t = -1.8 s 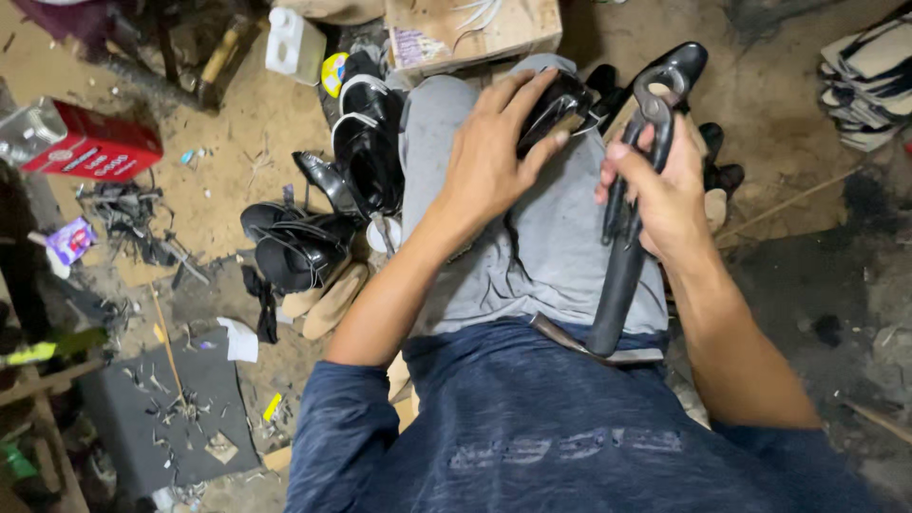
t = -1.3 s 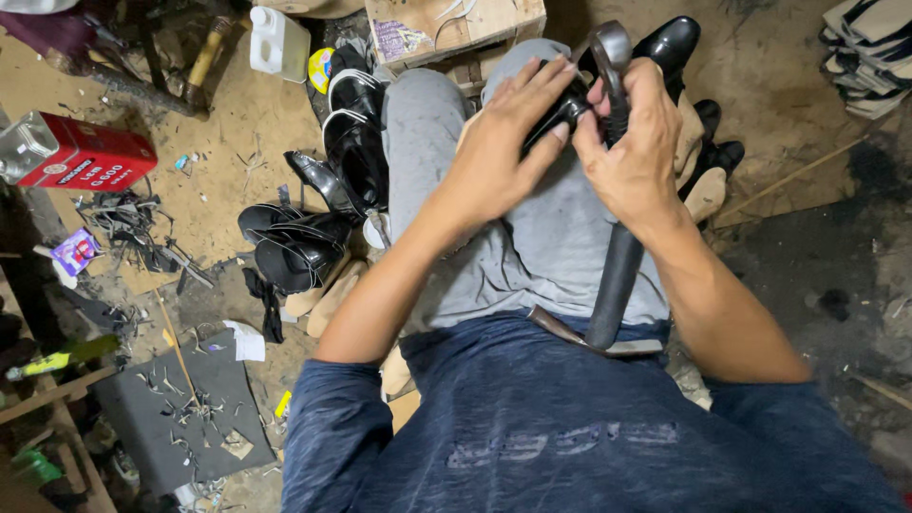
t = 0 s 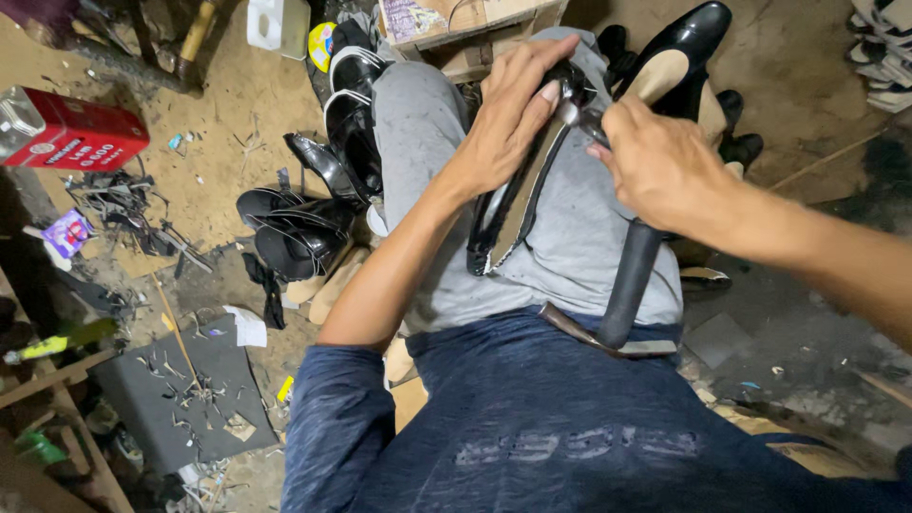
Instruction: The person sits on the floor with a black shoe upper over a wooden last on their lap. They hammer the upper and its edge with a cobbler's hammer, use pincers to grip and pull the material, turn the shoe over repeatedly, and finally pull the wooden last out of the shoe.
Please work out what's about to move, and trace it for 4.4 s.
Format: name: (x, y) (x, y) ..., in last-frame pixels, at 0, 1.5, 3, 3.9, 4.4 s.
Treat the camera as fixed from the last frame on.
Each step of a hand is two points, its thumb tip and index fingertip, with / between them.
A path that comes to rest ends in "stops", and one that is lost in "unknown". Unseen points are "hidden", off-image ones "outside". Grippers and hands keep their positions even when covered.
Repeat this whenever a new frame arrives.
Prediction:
black shoe on wooden last: (519, 182) (518, 191) (500, 191) (502, 199) (506, 193)
metal pincers: (587, 123) (540, 291) (520, 264) stops
cobbler's hammer with black handle: (624, 306) (624, 306) (626, 128) (610, 159) (691, 139)
left hand: (553, 94)/(571, 42) (557, 104)/(563, 73) (552, 159)/(541, 88) stops
right hand: (600, 153)/(625, 134) (560, 302)/(557, 275) (595, 157)/(609, 150) (601, 184)/(617, 163) (627, 150)/(637, 140)

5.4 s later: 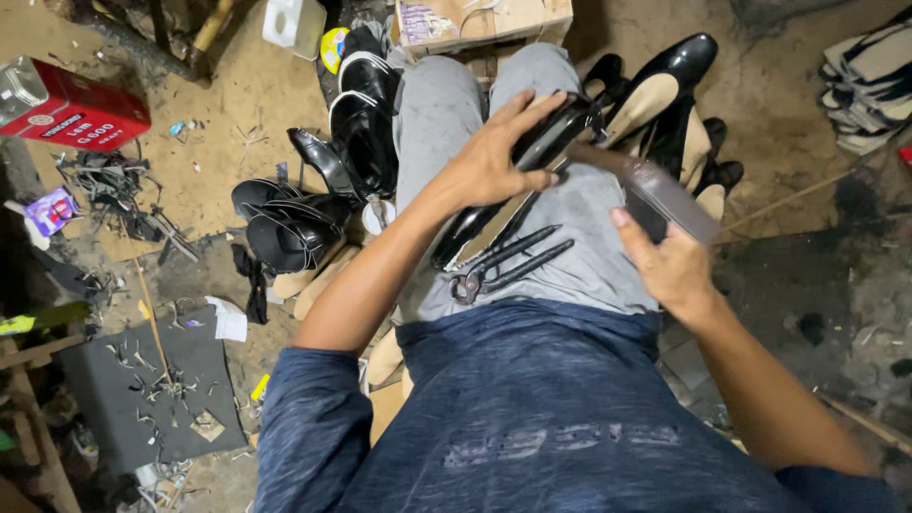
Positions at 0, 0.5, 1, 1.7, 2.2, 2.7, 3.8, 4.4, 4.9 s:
black shoe on wooden last: (513, 182) (570, 90) (531, 5) (497, 97) outside hidden (493, 191) (475, 142) (469, 152)
metal pincers: (507, 265) (507, 265) (507, 265) (507, 265) (507, 265) (507, 265) (507, 265) (515, 259) (550, 206)
cobbler's hammer with black handle: (651, 202) (684, 128) (618, 313) (624, 308) stops
left hand: (557, 185)/(563, 86) (546, 148)/(590, 53) (521, 87)/outside (497, 168)/(408, 25) (486, 80)/(495, 55) (463, 61)/(478, 35) (387, 46)/(417, 77) (369, 29)/(417, 70) (400, 59)/(446, 102)
right hand: (617, 207)/(628, 198) (647, 139)/(661, 122) (638, 260)/(641, 256) (567, 177)/(562, 111) outside outside (574, 196)/(495, 214) (527, 269)/(528, 252) (546, 236)/(546, 229)

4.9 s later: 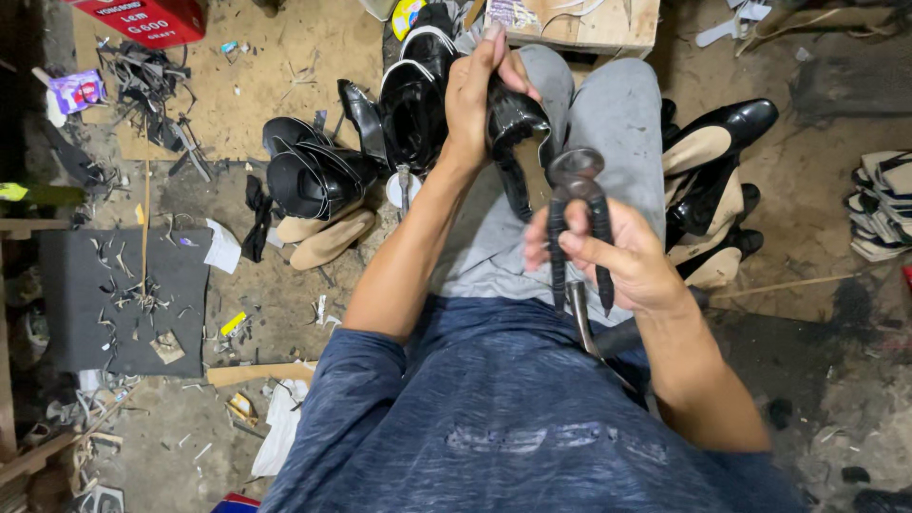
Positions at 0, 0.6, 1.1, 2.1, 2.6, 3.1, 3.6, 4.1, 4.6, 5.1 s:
black shoe on wooden last: (519, 143) (534, 151) (559, 134) (540, 153) (534, 160) (527, 159) (513, 157) (563, 70) (596, 73) (607, 51)
metal pincers: (579, 214) (589, 215) (587, 211) (537, 197) (518, 213) (504, 214) (492, 224) (480, 283) stops
cobbler's hammer with black handle: (606, 345) (606, 345) (606, 345) (606, 345) (606, 345) (606, 345) (606, 345) (599, 339) (651, 211) (580, 67)
left hand: (485, 36)/(512, 90) (516, 57)/(536, 116) (557, 31)/(578, 82) (506, 164)/(525, 128) (494, 173)/(517, 135) (491, 174)/(508, 133) (481, 163)/(494, 130) (495, 106)/(489, 39) (548, 98)/(507, 25) (549, 74)/(506, 15)
right hand: (573, 235)/(575, 229) (575, 221)/(573, 223) (571, 223)/(573, 224) (533, 229)/(551, 218) (511, 237)/(523, 237) (500, 234)/(511, 234) (485, 259)/(494, 247) (618, 311)/(628, 284) (603, 234)/(609, 196) (539, 81)/(552, 65)

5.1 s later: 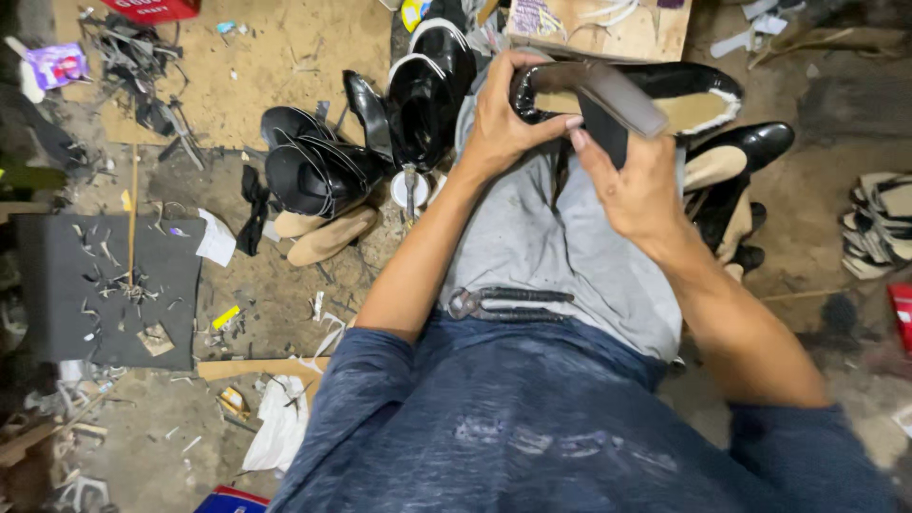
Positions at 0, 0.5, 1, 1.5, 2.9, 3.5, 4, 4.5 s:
black shoe on wooden last: (634, 100) (606, 95) (608, 89) (599, 93) (605, 93) (592, 114) (598, 98) (600, 121)
cobbler's hammer with black handle: (610, 117) (661, 94) (575, 111) (557, 123) (610, 146) (683, 162) (609, 151) (564, 272)
left hand: (576, 116)/(540, 57) (558, 113)/(521, 60) (550, 110)/(513, 59) (547, 105)/(513, 55) (548, 113)/(514, 63) (559, 145)/(549, 70) (564, 149)/(551, 71) (572, 150)/(549, 52)
right hand: (577, 138)/(590, 122) (601, 111)/(609, 104) (557, 139)/(576, 115) (548, 141)/(560, 120) (567, 146)/(581, 132) (630, 172)/(636, 166) (577, 175)/(612, 141) (566, 280)/(578, 244)

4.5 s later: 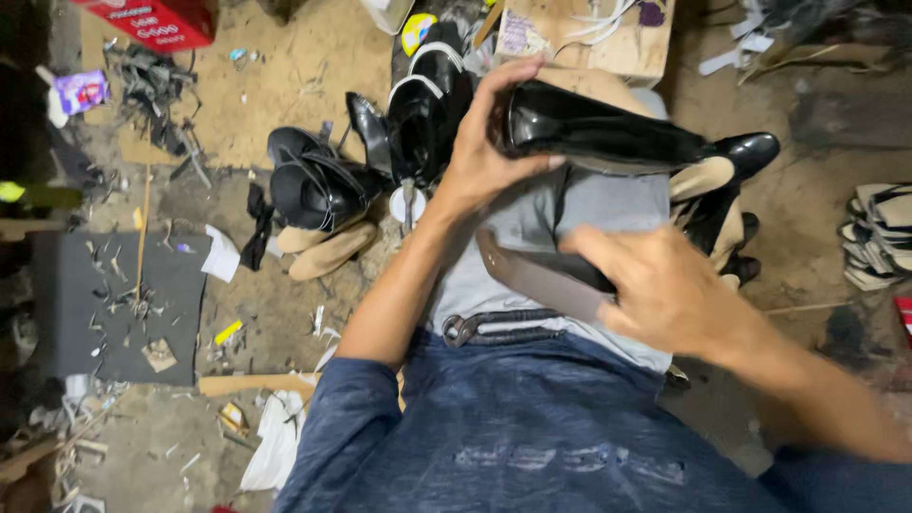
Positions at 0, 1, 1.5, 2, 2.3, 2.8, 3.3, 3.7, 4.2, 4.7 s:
black shoe on wooden last: (598, 125) (617, 200) (618, 219) (584, 185) (514, 159) (513, 157) (507, 160) (512, 182) (621, 156) (544, 105)
cobbler's hammer with black handle: (563, 278) (805, 339) (837, 293) (765, 234) (599, 226) (597, 204) (780, 289) (624, 330) (638, 347) (638, 347)
left hand: (570, 157)/(544, 56) (626, 271)/(626, 148) (627, 284)/(631, 172) (587, 255)/(564, 150) (419, 131)/(448, 129) (420, 119)/(441, 142) (409, 119)/(429, 138) (439, 178)/(460, 172) (539, 198)/(551, 174) (552, 96)/(541, 64)
right hand: (567, 290)/(578, 251) (706, 325)/(727, 295) (757, 322)/(755, 294) (705, 258)/(689, 253) (571, 258)/(580, 244) (553, 233)/(559, 229) (719, 276)/(654, 243) (623, 325)/(615, 305) (622, 262)/(627, 195) (533, 296)/(534, 287)

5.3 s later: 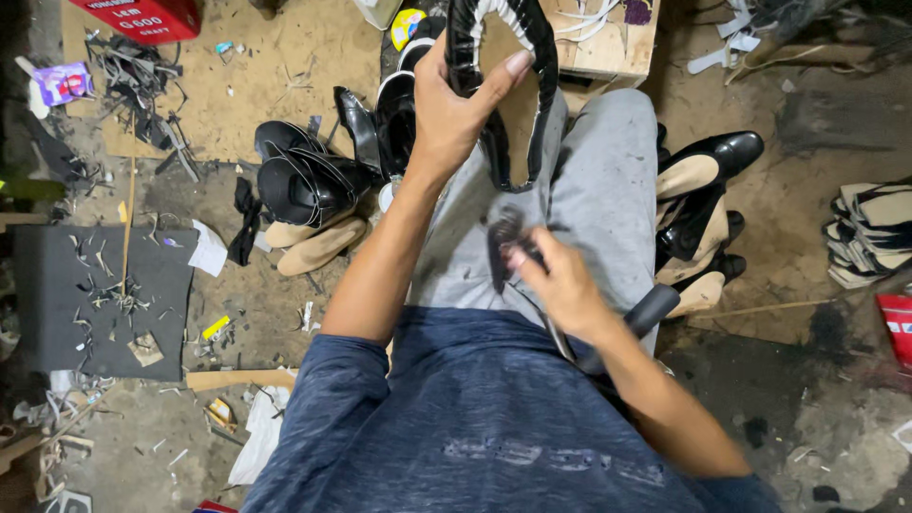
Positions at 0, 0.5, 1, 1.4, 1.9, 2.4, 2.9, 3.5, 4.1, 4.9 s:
black shoe on wooden last: (503, 86) (501, 92) (493, 79) (454, 55) (494, 55) (477, 147) (727, 219) (687, 369) (635, 366) hidden
metal pincers: (509, 245) (527, 218) (525, 200) (593, 45) outside (599, 27) stops
left hand: (522, 63)/(509, 44) (521, 92)/(506, 53) (507, 91)/(495, 55) (445, 15)/(446, 16) (514, 75)/(499, 22) (420, 111)/(474, 76) (465, 179)/(464, 138) (477, 177)/(484, 144) (476, 181)/(483, 151) (482, 70)/(505, 75)
right hand: (512, 262)/(508, 253) (544, 209)/(515, 225) (542, 187)/(524, 208) (581, 80)/(585, 87) (578, 10)/outside (567, 201)/(573, 154) (747, 258)/(692, 220) (701, 370)/(684, 356) (614, 341)/(608, 332) (550, 168)/(589, 100)

